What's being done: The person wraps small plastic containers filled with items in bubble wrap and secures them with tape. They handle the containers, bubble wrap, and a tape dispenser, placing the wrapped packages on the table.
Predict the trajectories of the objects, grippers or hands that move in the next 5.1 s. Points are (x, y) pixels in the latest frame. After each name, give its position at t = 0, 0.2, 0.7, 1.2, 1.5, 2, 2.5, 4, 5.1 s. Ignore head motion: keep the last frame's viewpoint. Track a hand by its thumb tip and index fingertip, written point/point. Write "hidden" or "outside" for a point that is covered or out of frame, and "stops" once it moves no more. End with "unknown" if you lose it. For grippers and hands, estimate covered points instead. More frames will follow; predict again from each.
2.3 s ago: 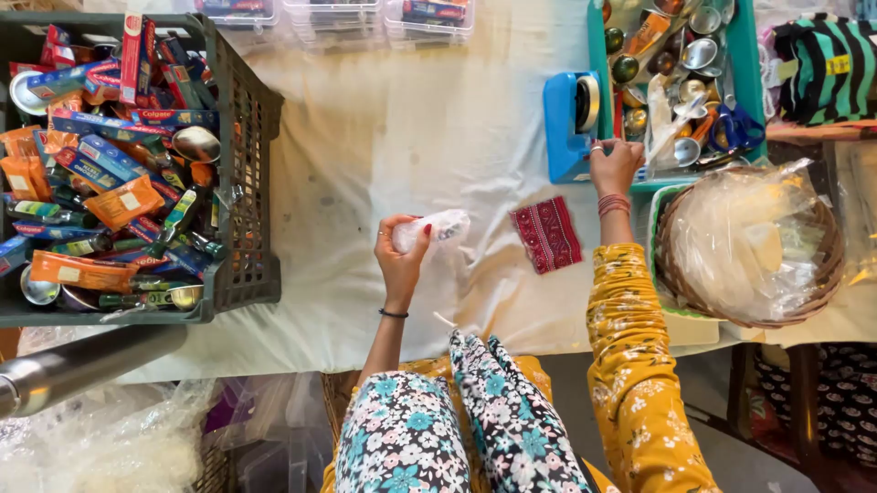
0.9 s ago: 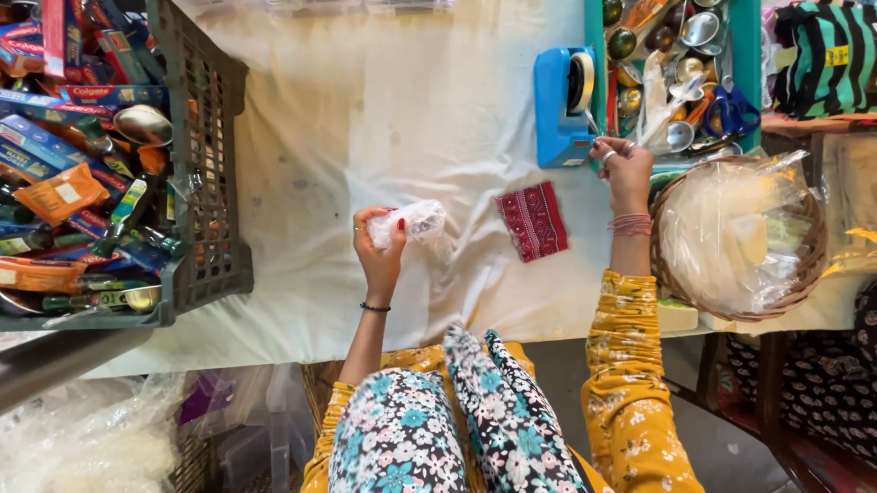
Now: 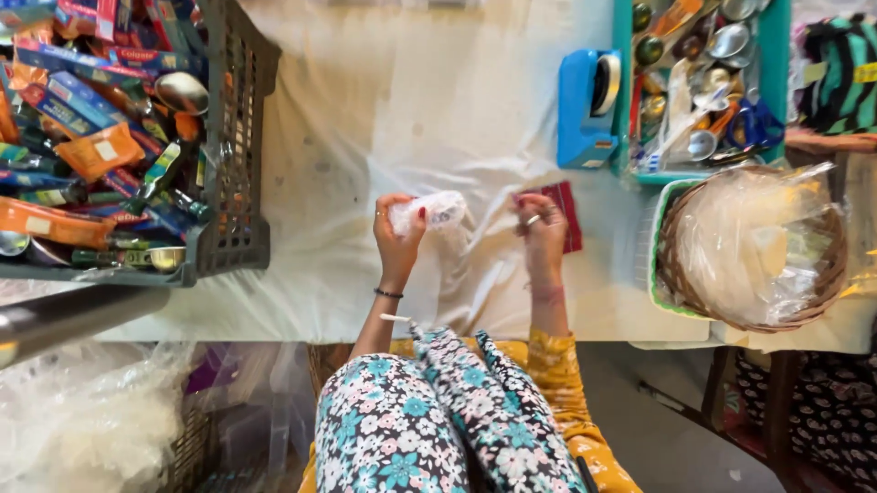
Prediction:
plastic container wrapped in clear film: (428, 214) (425, 215) (426, 220) (420, 218) (415, 219) (419, 205) (429, 209) (450, 221) (442, 218)
left hand: (422, 212)/(408, 201) (420, 213)/(406, 204) (418, 217)/(409, 208) (407, 219)/(400, 211) (414, 215)/(397, 213) (411, 196)/(401, 198) (418, 201)/(413, 194) (440, 230)/(412, 193) (432, 227)/(429, 230)
right hand: (525, 203)/(523, 200) (444, 229)/(440, 223) (429, 221)/(429, 213) (417, 219)/(441, 206) (415, 216)/(439, 205) (420, 221)/(445, 221) (433, 228)/(460, 201) (457, 215)/(463, 199) (453, 246)/(450, 213)

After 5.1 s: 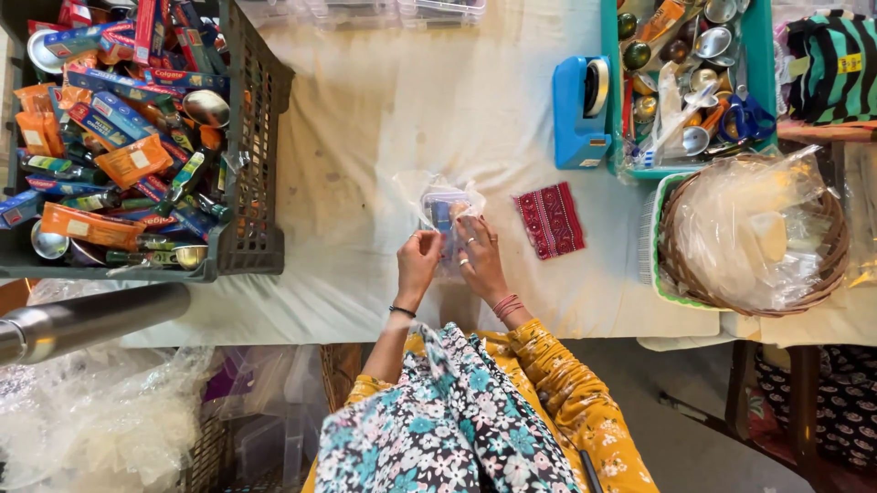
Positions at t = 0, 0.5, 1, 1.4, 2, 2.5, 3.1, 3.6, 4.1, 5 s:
left hand: (440, 235)/(438, 238) (446, 239)/(429, 233) (436, 229)/(436, 227) (444, 234)/(443, 230) (446, 237)/(446, 227) (449, 245)/(446, 234) (454, 248)/(448, 228) (455, 251)/(453, 228) stops
right hand: (461, 252)/(457, 221) (462, 251)/(464, 217) (452, 252)/(456, 215) (454, 254)/(454, 215) (453, 262)/(453, 216) (456, 262)/(452, 214) (463, 234)/(453, 219) (472, 227)/(485, 206) (522, 188)/(534, 175) (604, 126)/(602, 128)

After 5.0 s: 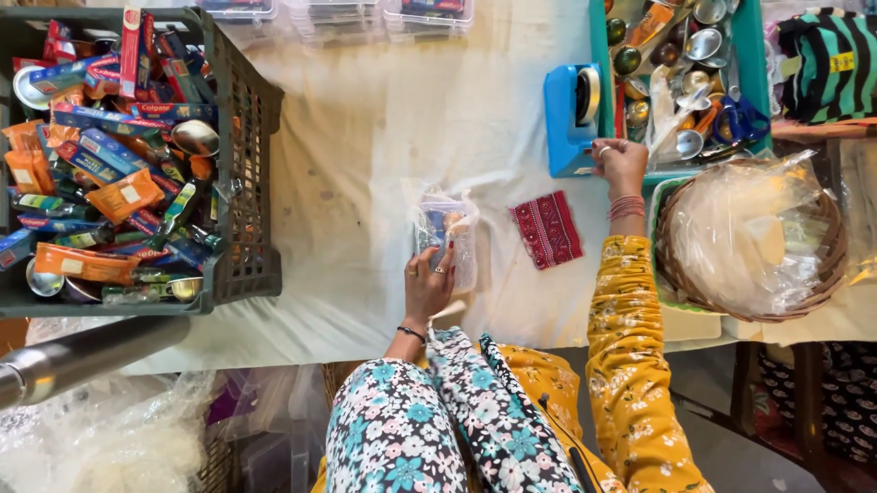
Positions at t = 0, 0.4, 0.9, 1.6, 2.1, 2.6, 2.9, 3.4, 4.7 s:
left hand: (451, 268)/(452, 246) (450, 269)/(451, 247) (449, 268)/(450, 245) (449, 272)/(451, 256) (448, 272)/(451, 252) (448, 271)/(450, 254) (449, 272)/(444, 266) (449, 271)/(450, 254) (448, 253)/(446, 230)
right hand: (598, 141)/(596, 143) (595, 162)/(613, 160) (553, 194)/(567, 188) (444, 250)/(449, 240) (443, 244)/(446, 236) (443, 246)/(444, 239) (432, 247)/(441, 233) (448, 248)/(463, 227) (471, 241)/(468, 224)

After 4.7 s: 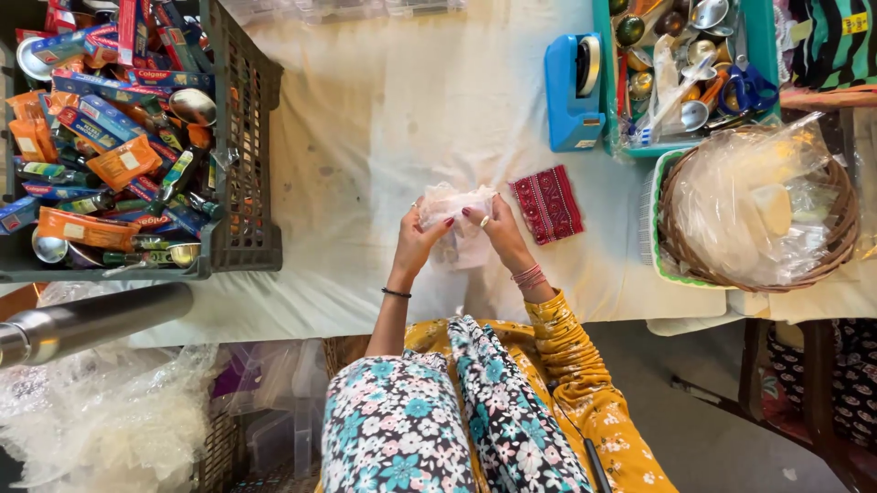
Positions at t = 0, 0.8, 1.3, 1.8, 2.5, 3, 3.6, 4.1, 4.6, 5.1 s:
left hand: (449, 221)/(447, 199) (452, 208)/(443, 180) (448, 208)/(440, 187) (455, 211)/(453, 200) (458, 219)/(446, 188) (455, 237)/(450, 187) (462, 201)/(458, 198) (445, 204)/(462, 194) (454, 206)/(456, 196) (453, 207)/(456, 198)

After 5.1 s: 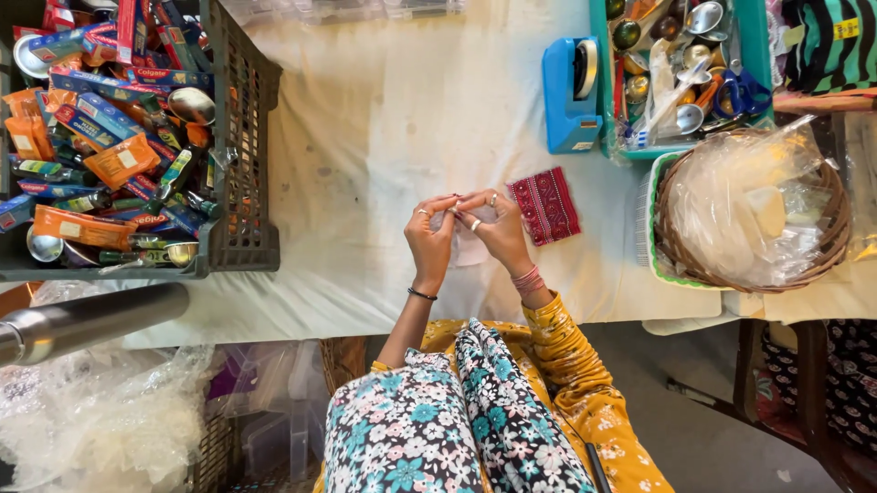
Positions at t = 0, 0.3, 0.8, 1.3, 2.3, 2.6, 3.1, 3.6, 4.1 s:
plastic container wrapped in clear film: (465, 230) (464, 227) (456, 215) (461, 212) (460, 203) (458, 203) (457, 208) (462, 212) (459, 222)
left hand: (450, 209)/(452, 199) (447, 207)/(449, 203) (460, 221)/(457, 189) (457, 220)/(453, 197) (456, 214)/(456, 195) (455, 213)/(456, 192) (455, 215)/(453, 194) (458, 223)/(455, 204) (462, 234)/(455, 216)
right hand: (461, 215)/(463, 203) (460, 215)/(460, 199) (467, 206)/(462, 194) (472, 220)/(464, 200) (595, 105)/(600, 109) (596, 113)/(593, 120) (589, 135)/(586, 140) (511, 198)/(505, 196) (468, 218)/(469, 201)

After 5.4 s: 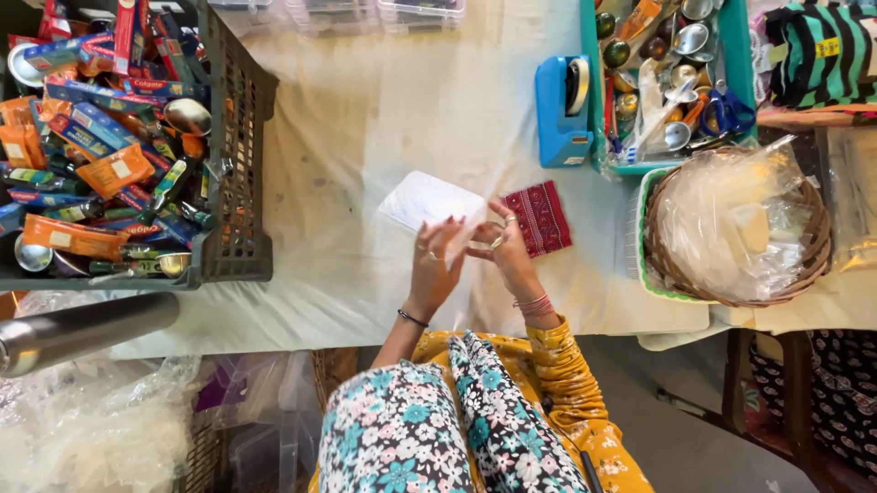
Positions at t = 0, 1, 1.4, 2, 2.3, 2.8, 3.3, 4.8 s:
plastic container wrapped in clear film: (433, 214) (545, 10) (533, 20) (528, 6) stops
clear lidded container with toothpaste and orange packet: (422, 7) (422, 7) (422, 7) (422, 7) (476, 20) (461, 159) (449, 173) (462, 179)
left hand: (463, 249)/(454, 225) (431, 252)/(403, 223) (418, 263)/(413, 243) (428, 267)/(418, 241) (426, 243)/(413, 212) (471, 283)/(434, 223) (568, 392)/(608, 380) (154, 408)/(130, 405)
right hand: (485, 229)/(492, 203) (580, 19)/(598, 7) (573, 18)/(570, 8) (443, 20)/outside (486, 56)/(489, 17) (490, 201)/(486, 156) (483, 190)/(473, 162) (461, 231)/(458, 198)

